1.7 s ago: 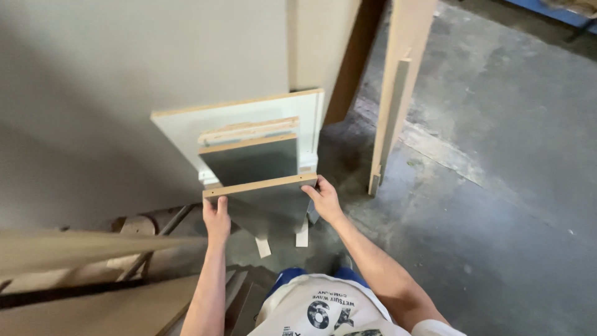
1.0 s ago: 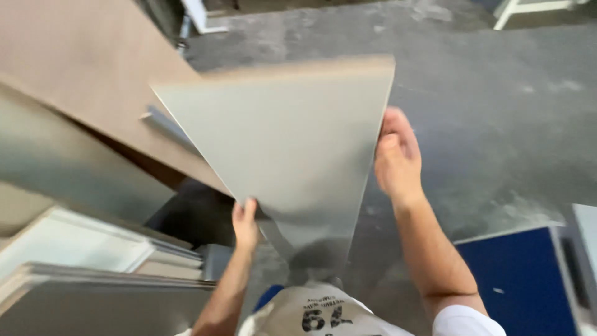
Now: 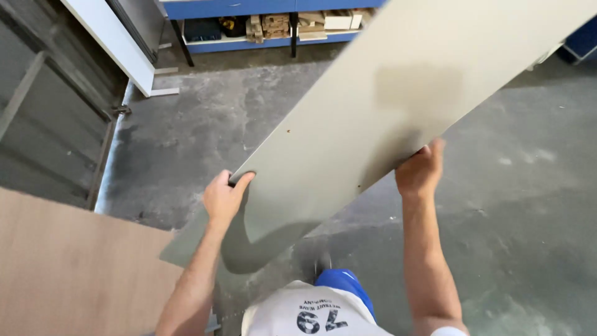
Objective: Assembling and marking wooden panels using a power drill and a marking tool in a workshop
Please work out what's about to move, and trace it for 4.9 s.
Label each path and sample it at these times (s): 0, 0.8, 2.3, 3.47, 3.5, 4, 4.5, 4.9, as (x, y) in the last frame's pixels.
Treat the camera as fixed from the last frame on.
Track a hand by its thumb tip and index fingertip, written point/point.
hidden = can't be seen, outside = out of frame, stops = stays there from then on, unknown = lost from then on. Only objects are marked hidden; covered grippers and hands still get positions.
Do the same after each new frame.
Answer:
long grey wooden panel: (373, 117) (262, 37) outside outside outside outside outside outside
left hand: (253, 176)/(233, 185) (241, 17)/(224, 13) outside outside outside outside outside outside
right hand: (423, 134)/(407, 129) (322, 35)/(309, 56) outside outside outside outside outside outside

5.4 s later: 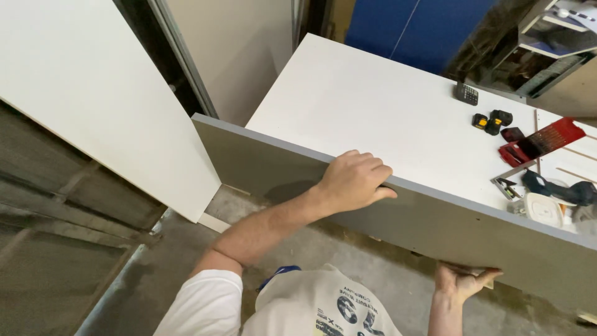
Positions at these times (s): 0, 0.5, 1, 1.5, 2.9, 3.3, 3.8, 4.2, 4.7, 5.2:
long grey wooden panel: (420, 222) (410, 226) (389, 225) (354, 217) (373, 105) (362, 105) (366, 112) (353, 120) (337, 141) (341, 142)
left hand: (396, 197)/(381, 180) (382, 187)/(372, 170) (362, 170)/(349, 164) (339, 164)/(324, 159) (320, 131)/(349, 129) (328, 94)/(346, 80) (363, 67)/(341, 74) (354, 87)/(334, 91) (336, 109)/(318, 114) (337, 113)/(323, 114)
right hand: (504, 271)/(484, 242) (490, 284)/(478, 263) (459, 285)/(449, 270) (411, 275)/(408, 270) (449, 101)/(448, 101) (460, 91)/(442, 96) (473, 184)/(471, 167) (434, 178)/(427, 180) (416, 182)/(407, 191) (420, 181)/(413, 192)

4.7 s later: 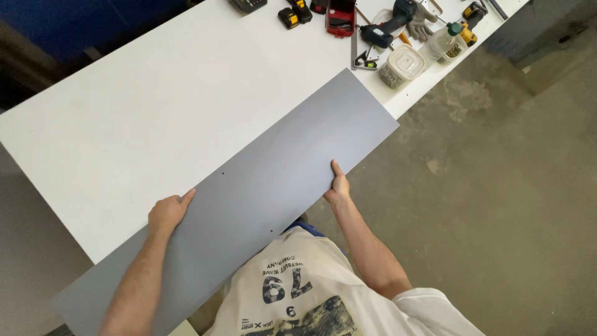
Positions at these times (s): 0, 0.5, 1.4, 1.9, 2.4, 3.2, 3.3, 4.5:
long grey wooden panel: (238, 207) (241, 199) (244, 200) (243, 200) (245, 197) (231, 207) (229, 209) (240, 199)
left hand: (195, 190)/(183, 207) (197, 184)/(184, 195) (199, 183)/(187, 187) (257, 239)/(262, 221) (267, 234)/(269, 220) (295, 191)/(285, 184) (302, 181)/(290, 175) (258, 216)/(241, 212)
right hand: (331, 156)/(328, 161) (329, 147)/(329, 153) (330, 141)/(330, 151) (329, 147)/(329, 157) (353, 176)/(347, 192) (364, 133)/(370, 142) (366, 120)/(375, 128) (377, 34)/(385, 23)

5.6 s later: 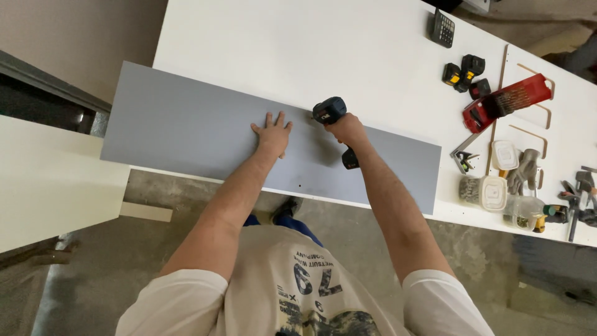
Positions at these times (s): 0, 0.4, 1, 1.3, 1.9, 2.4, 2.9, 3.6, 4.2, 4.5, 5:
dark blue cordless drill: (336, 124) (335, 124) (351, 139) (333, 200) (322, 201) (329, 199) (321, 203) (324, 203) (321, 204) (317, 199) (326, 204)
right hand: (326, 127)/(335, 134) (326, 126)/(334, 134) (338, 141)/(349, 148) (319, 199)/(331, 201) (312, 199)/(322, 203) (318, 198)/(330, 200) (311, 201)/(321, 203) (312, 202)/(324, 204) (310, 203)/(322, 206) (310, 198)/(321, 202) (316, 204)/(325, 209)

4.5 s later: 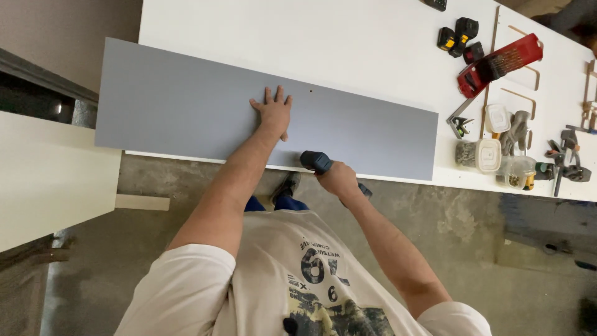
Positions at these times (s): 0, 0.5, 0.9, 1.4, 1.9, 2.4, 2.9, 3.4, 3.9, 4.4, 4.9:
dark blue cordless drill: (326, 170) (337, 174) (336, 186) (374, 159) (505, 134) (475, 86) stops
left hand: (281, 142)/(289, 99) (282, 141)/(290, 98) (281, 141)/(288, 98) (281, 138)/(287, 96) (282, 137)/(287, 96) (331, 163)/(317, 146) (393, 194)/(386, 192) (506, 239)/(501, 236) (534, 271)/(525, 270) (559, 255)/(551, 254) (587, 235)/(577, 236)
right hand: (317, 171)/(327, 174) (324, 176)/(332, 181) (326, 189)/(333, 195) (360, 157)/(364, 160) (487, 128)/(494, 127) (469, 85)/(473, 83) (463, 104)/(474, 98) (459, 239)/(461, 229) (518, 287)/(516, 296) (585, 270)/(580, 272) outside

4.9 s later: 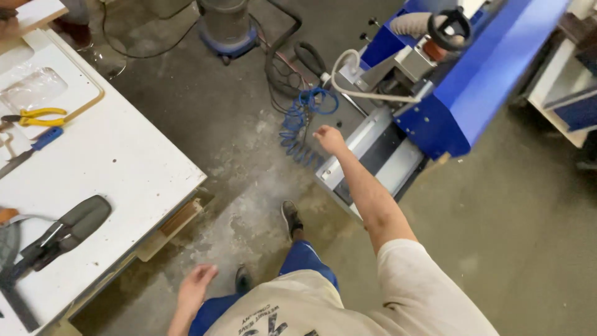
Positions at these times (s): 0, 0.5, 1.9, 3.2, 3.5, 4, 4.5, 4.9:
air blow gun with blue coiled hose: (311, 101) (322, 100) outside outside outside outside outside hidden
right hand: (314, 135)/(316, 134) (325, 105)/(324, 96) outside outside outside outside outside unknown

